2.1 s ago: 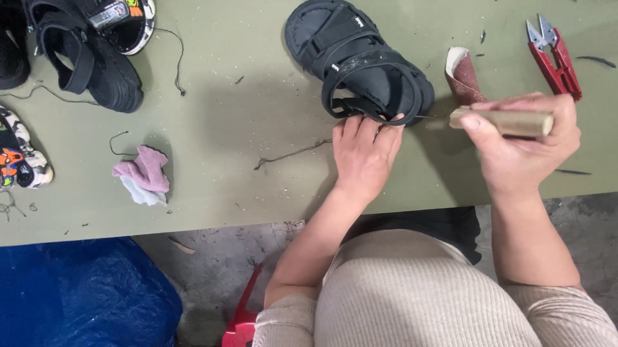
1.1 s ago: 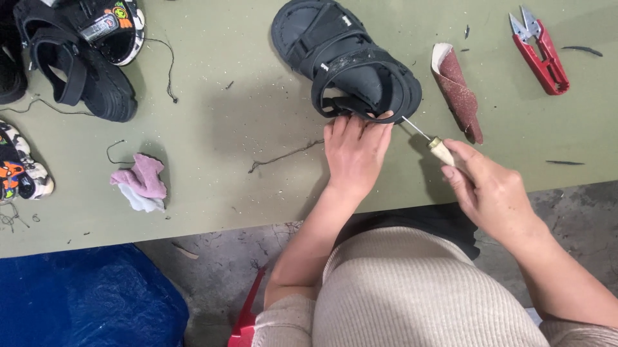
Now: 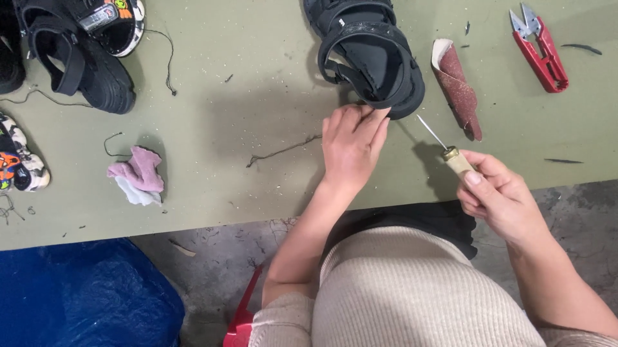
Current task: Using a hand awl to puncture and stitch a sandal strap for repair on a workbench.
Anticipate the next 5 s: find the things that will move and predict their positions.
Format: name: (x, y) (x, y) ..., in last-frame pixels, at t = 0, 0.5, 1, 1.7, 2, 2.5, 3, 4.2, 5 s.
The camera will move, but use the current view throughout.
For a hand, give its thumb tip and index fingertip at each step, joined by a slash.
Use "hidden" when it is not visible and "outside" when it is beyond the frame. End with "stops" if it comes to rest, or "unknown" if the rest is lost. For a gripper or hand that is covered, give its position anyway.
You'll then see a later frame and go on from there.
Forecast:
black strap sandal: (365, 48) (365, 46) (362, 53) (383, 49) (385, 49) (349, 58) stops
wooden-handled awl: (456, 160) (456, 153) (473, 129) (506, 128) (506, 124) (473, 116) (487, 64) (478, 66) (493, 59)
left hand: (380, 115)/(387, 104) (380, 113)/(388, 119) (324, 96)/(365, 72) (380, 75)/(402, 86) (416, 78)/(418, 56) (376, 89)/(375, 80) (372, 117)/(377, 112) (374, 91)/(379, 96) (393, 109)/(395, 102)
right hand: (468, 174)/(450, 157) (466, 168)/(450, 150) (481, 150)/(483, 131) (511, 146)/(526, 130) (505, 141)/(521, 128) (473, 132)/(482, 114) (505, 88)/(486, 67) (439, 103)/(463, 84) (439, 75)/(437, 68)

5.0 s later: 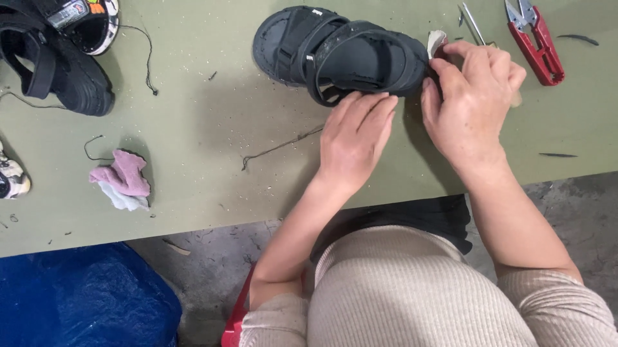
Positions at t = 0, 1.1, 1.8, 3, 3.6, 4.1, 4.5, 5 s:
long black thread: (287, 144) (295, 140) (310, 139) (322, 132) (320, 132) (318, 132) (366, 110) (318, 111)
left hand: (389, 107)/(392, 100) (391, 90)/(394, 79) (390, 89)/(394, 81) (407, 120)/(402, 97) (406, 115)/(409, 96) (396, 105)/(402, 98) (354, 120)/(360, 112) (281, 117)/(280, 103)
right hand: (436, 71)/(435, 63) (426, 79)/(439, 69) (483, 37)/(477, 33) (408, 104)/(414, 89) (430, 98)/(427, 83) (415, 75)/(413, 79) (420, 61)/(414, 60) (426, 52)/(419, 52)

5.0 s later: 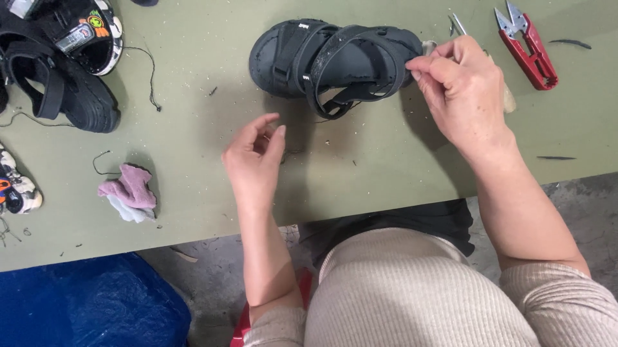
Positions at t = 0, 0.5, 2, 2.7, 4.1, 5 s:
wooden-handled awl: (489, 66) (489, 66) (485, 69) (486, 73) (454, 136) (531, 72)
long black thread: (314, 123) (311, 136) stops
left hand: (279, 130)/(277, 117) (395, 140)/(403, 129) (371, 97)/(389, 74) (371, 100)/(383, 76) (372, 104)/(391, 84) (366, 110)/(386, 87)
right hand: (418, 63)/(410, 63) (414, 68)/(408, 66) (487, 88)/(494, 64) (490, 88)/(483, 62) (463, 142)/(448, 125) (501, 78)/(489, 62)

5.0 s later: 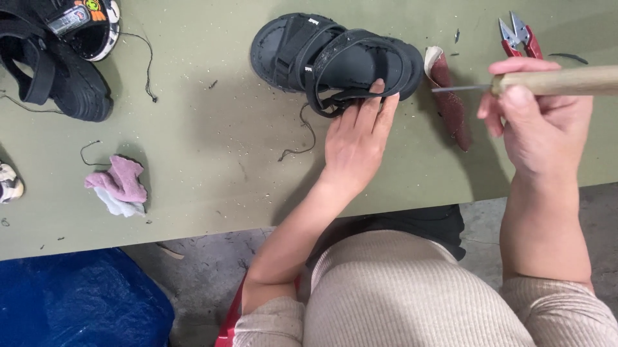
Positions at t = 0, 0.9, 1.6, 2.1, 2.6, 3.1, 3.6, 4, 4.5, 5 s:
wooden-handled awl: (536, 83) (489, 73) (494, 75) (491, 77) (472, 86) (447, 93) (473, 86) (478, 86) (454, 80) (485, 62)
left hand: (369, 111)/(391, 90) (368, 111)/(394, 91) (366, 113)/(394, 92) (369, 111)/(393, 92) (367, 113)/(394, 92) (386, 107)/(392, 101) (387, 103)/(391, 101) (367, 109)/(390, 97) (382, 102)/(389, 95) (363, 109)/(386, 92)
right hand: (506, 87)/(494, 71) (447, 79)/(453, 64) (452, 81)/(458, 68) (450, 82)/(453, 69) (429, 91)/(440, 79) (410, 95)/(427, 82) (423, 83)/(441, 73) (487, 57)/(482, 83) (437, 60)/(457, 93) (558, 27)/(520, 42)

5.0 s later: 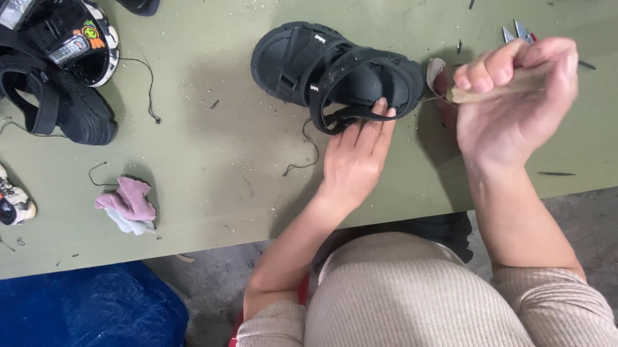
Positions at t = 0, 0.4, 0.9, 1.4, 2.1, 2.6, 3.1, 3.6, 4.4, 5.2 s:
wooden-handled awl: (492, 87) (475, 102) (481, 110) (550, 136) (482, 121) (477, 116) (490, 115) (478, 113) (486, 151) (545, 112)
left hand: (368, 128)/(390, 112) (373, 128)/(396, 109) (375, 129)/(394, 112) (374, 131)/(395, 114) (372, 129)/(386, 113) (369, 128)/(390, 113) (369, 128)/(389, 115) (363, 132)/(394, 115) (373, 135)/(390, 119) (371, 137)/(378, 130)
right hand: (568, 55)/(529, 66) (538, 97)/(503, 88) (527, 106)/(524, 80) outside/(582, 158) (603, 93)/(536, 116) (592, 81)/(525, 107) outside/(544, 105) (595, 80)/(525, 103) (519, 147)/(490, 163) (600, 91)/(551, 98)

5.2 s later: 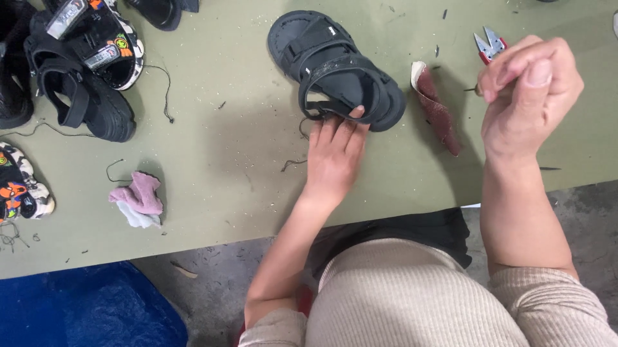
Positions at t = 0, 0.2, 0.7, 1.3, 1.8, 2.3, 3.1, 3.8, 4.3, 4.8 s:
black strap sandal: (336, 71) (335, 72) (337, 72) (332, 75) (335, 73) (341, 67) (356, 82) stops
wooden-handled awl: (502, 87) (503, 87) (473, 122) (473, 126) (430, 132) (428, 122) (439, 118) (444, 125) (487, 118) (528, 90)
left hand: (360, 127)/(365, 119) (354, 127)/(362, 121) (357, 130)/(371, 113) (331, 120)/(342, 111) (349, 100)/(348, 98) (364, 97)/(355, 92) (385, 94)/(399, 90) (388, 117)/(399, 105) (399, 110)/(392, 113) (399, 107)/(394, 116)
right hand: (540, 60)/(509, 77) (535, 59)/(524, 84) (540, 118)/(524, 129) (423, 115)/(442, 121) (388, 127)/(392, 103) (390, 110)/(395, 103) (411, 102)/(412, 105) (415, 114)/(415, 111) (454, 98)/(460, 85) outside/(587, 70)

